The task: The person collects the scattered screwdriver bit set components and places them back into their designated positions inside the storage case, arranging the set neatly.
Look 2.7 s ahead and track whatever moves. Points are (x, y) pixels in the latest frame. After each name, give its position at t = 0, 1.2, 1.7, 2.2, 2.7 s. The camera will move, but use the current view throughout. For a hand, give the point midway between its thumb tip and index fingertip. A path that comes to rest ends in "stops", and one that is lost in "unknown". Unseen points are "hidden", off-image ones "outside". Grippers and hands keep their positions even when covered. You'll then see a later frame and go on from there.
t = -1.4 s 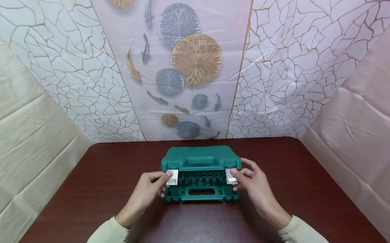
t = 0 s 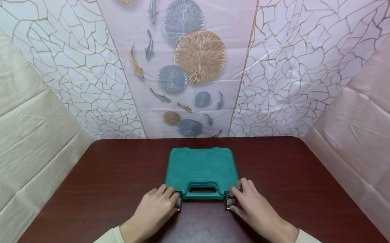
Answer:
left hand: (180, 202) (183, 193) (186, 186) (186, 186) unknown
right hand: (234, 200) (234, 192) (230, 187) (229, 187) unknown

